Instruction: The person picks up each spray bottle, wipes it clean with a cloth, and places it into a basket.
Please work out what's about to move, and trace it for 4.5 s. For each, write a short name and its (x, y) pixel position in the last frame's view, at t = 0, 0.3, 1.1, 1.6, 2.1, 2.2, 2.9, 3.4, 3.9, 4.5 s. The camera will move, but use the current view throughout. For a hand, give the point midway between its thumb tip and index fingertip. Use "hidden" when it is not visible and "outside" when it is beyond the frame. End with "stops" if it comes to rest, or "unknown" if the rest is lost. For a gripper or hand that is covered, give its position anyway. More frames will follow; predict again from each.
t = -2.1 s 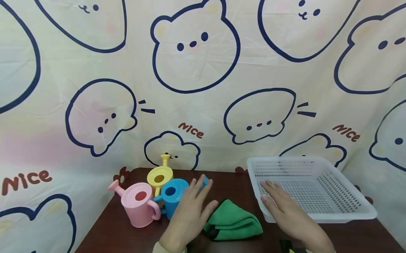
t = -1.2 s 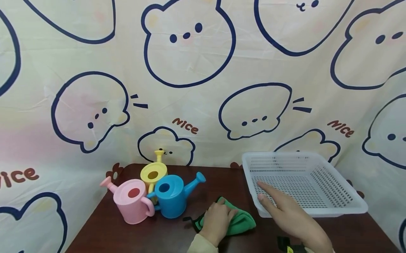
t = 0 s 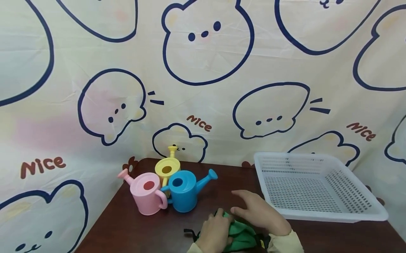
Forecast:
green cloth: (236, 234) (226, 234) (139, 174) (124, 171) (126, 177) (125, 176) (118, 171) (117, 171) (168, 162) (191, 159)
pink watering can: (147, 193) (147, 193) (147, 193) (147, 193) (143, 202) (143, 203) (140, 197) (175, 161) (207, 159) (216, 161)
left hand: (231, 230) (215, 222) (135, 170) (121, 167) (126, 169) (126, 169) (104, 172) (109, 172) (161, 165) (188, 167)
right hand: (226, 201) (230, 198) (176, 212) (154, 205) (144, 213) (144, 214) (149, 198) (189, 175) (219, 173) (231, 175)

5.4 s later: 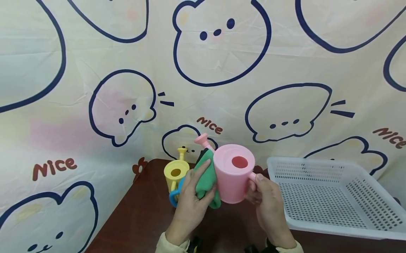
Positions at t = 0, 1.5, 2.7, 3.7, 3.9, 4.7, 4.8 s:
green cloth: (206, 177) (211, 185) (224, 191) (233, 190) (236, 193) (239, 195) (240, 197)
pink watering can: (233, 174) (242, 178) (252, 173) (253, 174) (256, 171) (267, 163) (267, 162)
left hand: (210, 173) (215, 186) (226, 192) (236, 192) (239, 193) (241, 197) (243, 199)
right hand: (250, 182) (263, 181) (269, 178) (262, 179) (265, 177) (274, 175) (273, 176)

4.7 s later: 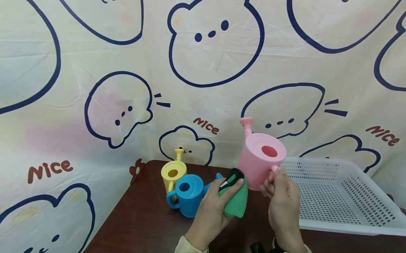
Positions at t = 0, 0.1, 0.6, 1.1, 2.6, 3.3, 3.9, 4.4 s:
green cloth: (235, 195) (237, 196) (242, 199) (233, 192) (218, 198) (216, 206) (207, 210) (208, 206)
pink watering can: (261, 162) (262, 161) (259, 158) (246, 165) (258, 171) (265, 185) (263, 196) (262, 193)
left hand: (238, 196) (239, 198) (243, 200) (235, 192) (221, 192) (213, 215) (198, 222) (205, 216)
right hand: (268, 174) (268, 174) (261, 175) (250, 179) (291, 182) (295, 183) (288, 180) (288, 179)

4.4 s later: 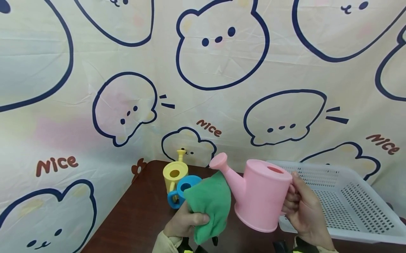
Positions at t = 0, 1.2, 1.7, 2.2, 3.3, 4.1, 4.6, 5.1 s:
green cloth: (210, 205) (223, 195) (215, 185) (212, 181) (213, 192) (209, 210) (216, 226) (223, 225)
pink watering can: (263, 195) (254, 188) (249, 188) (252, 188) (280, 202) (285, 212) (279, 211) (275, 213)
left hand: (207, 215) (224, 197) (214, 186) (212, 179) (216, 192) (214, 203) (222, 219) (231, 214)
right hand: (289, 182) (279, 184) (270, 186) (277, 186) (306, 204) (311, 207) (298, 190) (293, 189)

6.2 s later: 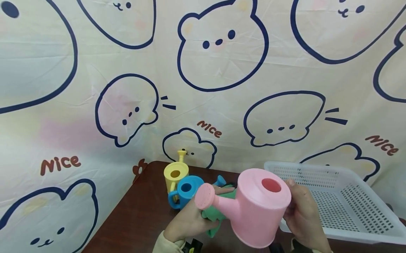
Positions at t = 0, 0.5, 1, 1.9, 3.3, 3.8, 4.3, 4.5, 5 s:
green cloth: (217, 212) (218, 206) (219, 201) (228, 197) (225, 189) (220, 188) (217, 186) (218, 187) (215, 185)
pink watering can: (259, 207) (261, 194) (261, 186) (261, 167) (263, 165) (256, 165) (256, 165) (253, 167) (241, 171)
left hand: (225, 205) (223, 202) (223, 199) (233, 194) (228, 189) (223, 187) (221, 187) (221, 187) (218, 185)
right hand: (277, 185) (285, 181) (286, 179) (285, 176) (285, 176) (280, 179) (281, 180) (269, 182) (248, 185)

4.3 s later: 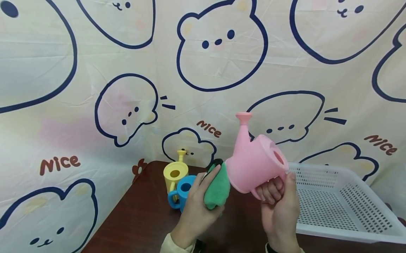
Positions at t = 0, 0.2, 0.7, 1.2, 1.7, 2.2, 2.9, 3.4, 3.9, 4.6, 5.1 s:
green cloth: (217, 186) (218, 187) (215, 185) (217, 188) (222, 194) (218, 193) (225, 198) (230, 201) (237, 206) (239, 207) (234, 200)
pink watering can: (256, 164) (252, 166) (240, 171) (248, 175) (254, 181) (248, 193) (251, 197) (251, 192) (252, 177) (262, 161) (262, 160)
left hand: (220, 187) (220, 186) (217, 185) (220, 189) (223, 196) (219, 194) (224, 200) (230, 205) (239, 207) (241, 207) (237, 199)
right hand: (280, 179) (268, 182) (247, 185) (247, 186) (247, 195) (240, 203) (242, 204) (248, 197) (257, 184) (284, 179) (284, 176)

